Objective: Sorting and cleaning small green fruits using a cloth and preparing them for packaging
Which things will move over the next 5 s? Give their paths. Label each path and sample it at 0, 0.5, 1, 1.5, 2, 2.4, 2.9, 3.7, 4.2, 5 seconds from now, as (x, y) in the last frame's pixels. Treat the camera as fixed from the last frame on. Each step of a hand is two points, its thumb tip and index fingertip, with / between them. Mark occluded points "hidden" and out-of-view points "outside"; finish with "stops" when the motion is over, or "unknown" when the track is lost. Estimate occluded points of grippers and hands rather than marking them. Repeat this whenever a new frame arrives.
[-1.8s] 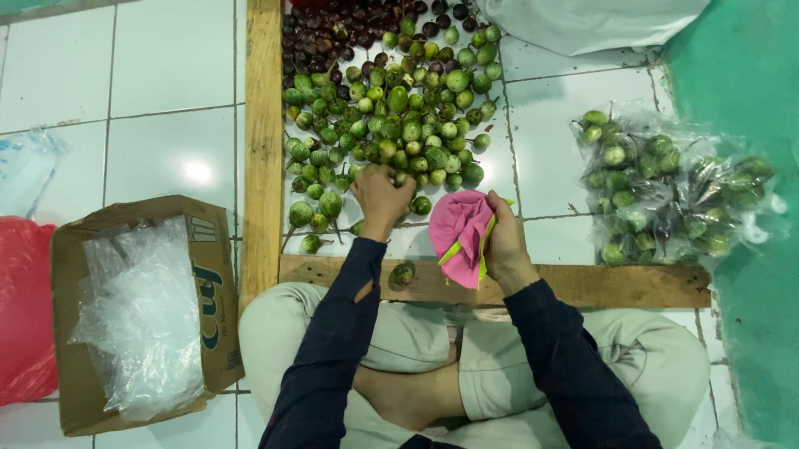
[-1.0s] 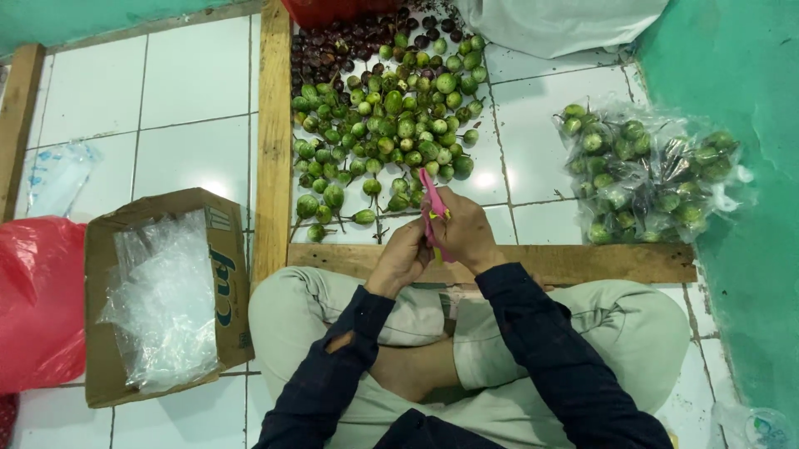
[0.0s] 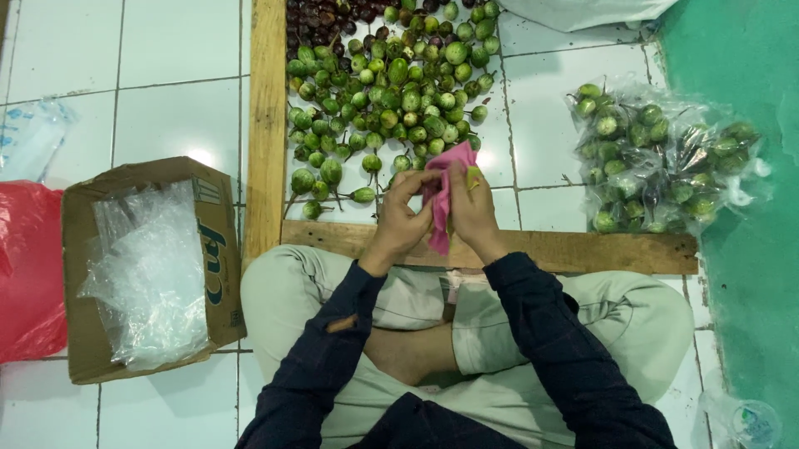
pink and yellow cloth: (444, 190) (462, 194) (448, 187) (439, 184) (433, 181) (443, 188) (453, 189) (454, 169) (459, 184) (475, 166)
small green fruit: (433, 183) (446, 185) (435, 196) (429, 197) (422, 199) (427, 174) (437, 180) (434, 180) (438, 189) (436, 192)
left hand: (441, 195)/(440, 174) (434, 188)/(436, 179) (441, 196)/(443, 198) (434, 191)/(436, 198) (420, 190)/(430, 194) (433, 183)/(435, 164) (437, 192)/(432, 172) (433, 187)/(432, 171) (432, 190)/(432, 182) (429, 190)/(428, 181)
right hand: (442, 160)/(435, 188) (470, 157)/(456, 192) (445, 172)/(447, 188) (427, 180)/(430, 190) (421, 192)/(428, 186) (442, 165)/(430, 205) (448, 172)/(444, 188) (443, 165)/(436, 174) (462, 155)/(453, 176) (479, 149)/(473, 158)

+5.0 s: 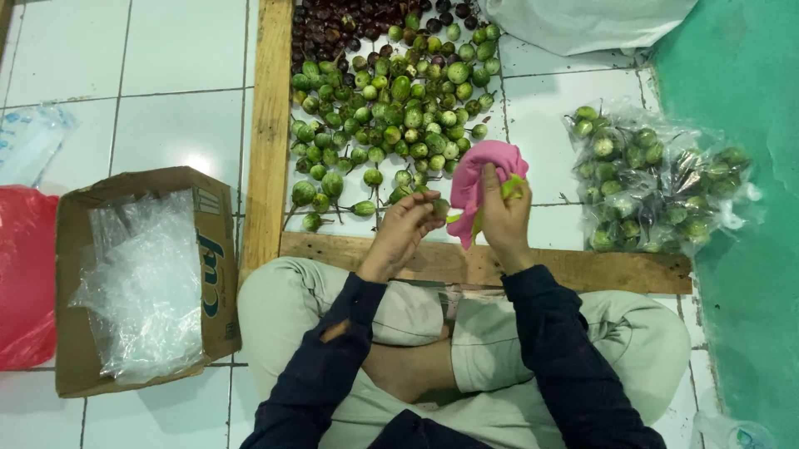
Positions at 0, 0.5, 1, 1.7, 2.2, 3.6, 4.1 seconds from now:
pink and yellow cloth: (479, 185) (469, 197) (457, 213) (469, 223) (480, 200) (484, 194) (462, 212)
small green fruit: (439, 208) (442, 206) (422, 213) (379, 261) (387, 260) (387, 260) hidden
small pale green fruit: hidden hidden hidden hidden hidden (427, 166) (443, 206)
left hand: (432, 206)/(431, 197) (433, 202)/(441, 198) (420, 216)/(421, 208) (383, 258)/(375, 255) (397, 222)/(381, 217) (426, 173)/(426, 162) (446, 215)/(442, 195)
right hand: (483, 168)/(478, 177) (462, 187)/(460, 189) (454, 198)/(452, 204) (470, 195)/(470, 203) (490, 199)/(497, 176) (509, 174)/(500, 168) (454, 189)/(449, 192)

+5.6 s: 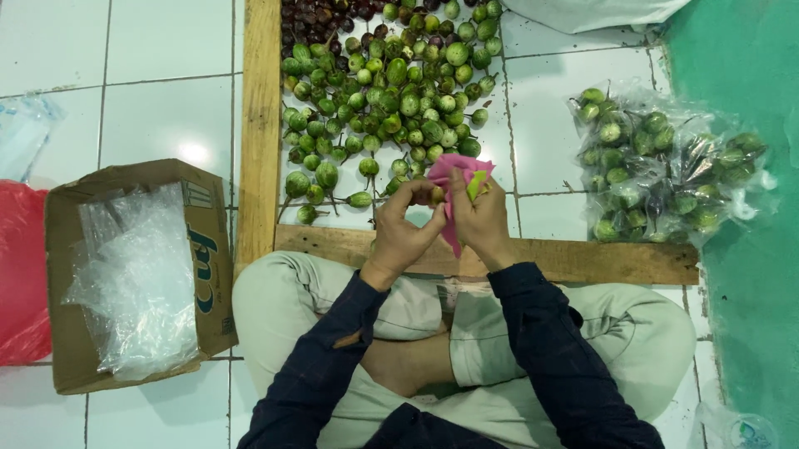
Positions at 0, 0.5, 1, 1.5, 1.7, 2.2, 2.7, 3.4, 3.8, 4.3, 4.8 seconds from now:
pink and yellow cloth: (453, 191) (438, 187) (446, 188) (459, 181) (442, 196) (463, 204) (456, 188) (450, 179) (465, 201) (457, 196) (450, 185)
left hand: (442, 205)/(435, 184) (423, 188)/(429, 186) (431, 192)/(434, 195) (432, 193)/(428, 171) (437, 209)/(433, 171) (449, 207)/(447, 171) (439, 203)/(444, 178) (424, 189)/(436, 187) (439, 198)/(450, 180) (442, 215)/(436, 165) (437, 217)/(437, 170)
right hand: (448, 172)/(438, 178) (419, 199)/(425, 180) (431, 187)/(440, 194) (487, 135)/(454, 183) (422, 190)/(427, 202) (473, 163)/(457, 196) (431, 186)/(432, 178) (426, 190)/(435, 188) (480, 168)/(455, 187) (437, 183)/(447, 190) (426, 199)/(437, 193)

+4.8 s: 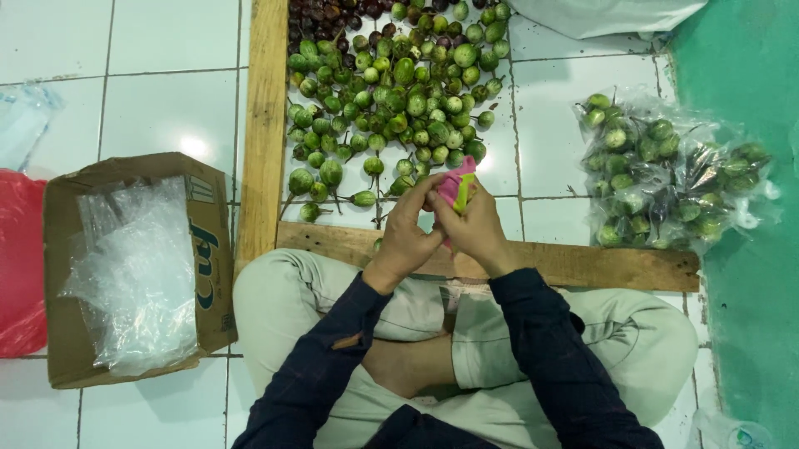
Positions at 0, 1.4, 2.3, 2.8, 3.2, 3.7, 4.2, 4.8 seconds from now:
pink and yellow cloth: (454, 190) (468, 243) (467, 241) (458, 234) (456, 231) (456, 240) (462, 243) (461, 245)
small pale green fruit: hidden (435, 255) (395, 252) (418, 244) (418, 247) (412, 245) (411, 228) (433, 220)
left hand: (440, 221)/(442, 174) (444, 268)/(436, 243) (397, 258)/(402, 239) (425, 250)/(425, 235) (424, 251)/(423, 242) (424, 249)/(418, 233) (418, 254)/(409, 235) (428, 228)/(429, 223)
right hand: (429, 203)/(441, 196) (470, 236)/(465, 256) (449, 244)/(464, 252) (443, 236)/(455, 236) (442, 256)/(463, 239) (447, 259)/(465, 255) (448, 264)/(472, 260) (447, 271)/(467, 260)

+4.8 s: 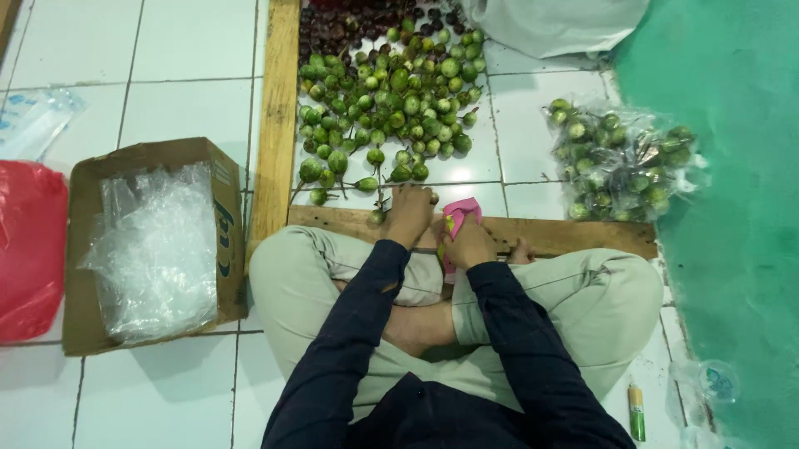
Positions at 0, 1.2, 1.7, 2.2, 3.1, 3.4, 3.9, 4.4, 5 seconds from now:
small pale green fruit: (432, 198) (386, 216) hidden hidden hidden hidden hidden (376, 222) (376, 222)
round dark green fruit: hidden (398, 221) (407, 228) (408, 228) (412, 223) stops
left hand: (428, 205)/(429, 201) (382, 221)/(386, 206) (397, 241)/(394, 219) (400, 242)/(395, 212) (406, 242)/(384, 205) (393, 233)/(371, 204) (330, 249)/(321, 223) (185, 274)/(160, 269) (160, 273)/(161, 268)
right hand: (449, 235)/(464, 227) (444, 217)/(473, 208) (408, 242)/(409, 221) (411, 243)/(413, 218) (418, 242)/(419, 206) (414, 240)/(419, 203) (338, 258)/(334, 234) (202, 285)/(191, 274) (196, 280)/(199, 270)

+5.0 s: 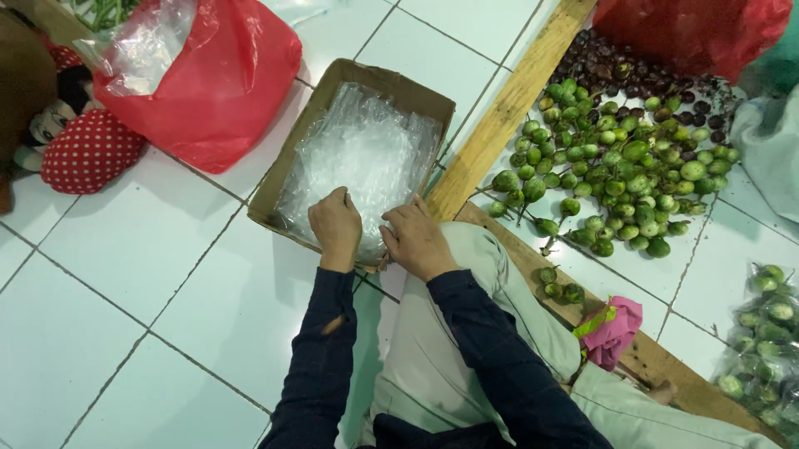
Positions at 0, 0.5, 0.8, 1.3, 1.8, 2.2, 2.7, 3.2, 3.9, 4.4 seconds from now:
small clear plastic bag: (356, 200) (416, 202) (513, 221) (735, 263) (712, 221) (708, 223) (673, 265) (668, 247) (692, 241) (677, 226)
left hand: (346, 199)/(347, 194) (378, 199)/(393, 183) (460, 214)/(488, 214) (737, 280)/(733, 245) (707, 271)/(697, 280) (673, 259)/(675, 261) (667, 264)/(670, 265) (679, 278)/(689, 261) (671, 243)/(678, 243) (651, 224)/(666, 213)
right hand: (380, 229)/(384, 220) (461, 207)/(486, 183) (584, 213)/(577, 193) (747, 271)/(751, 263) (696, 286)/(704, 255) (712, 269)/(706, 259) (695, 268)/(684, 261) (680, 278)/(712, 255) (683, 262)/(704, 251) (574, 300)/(581, 278)

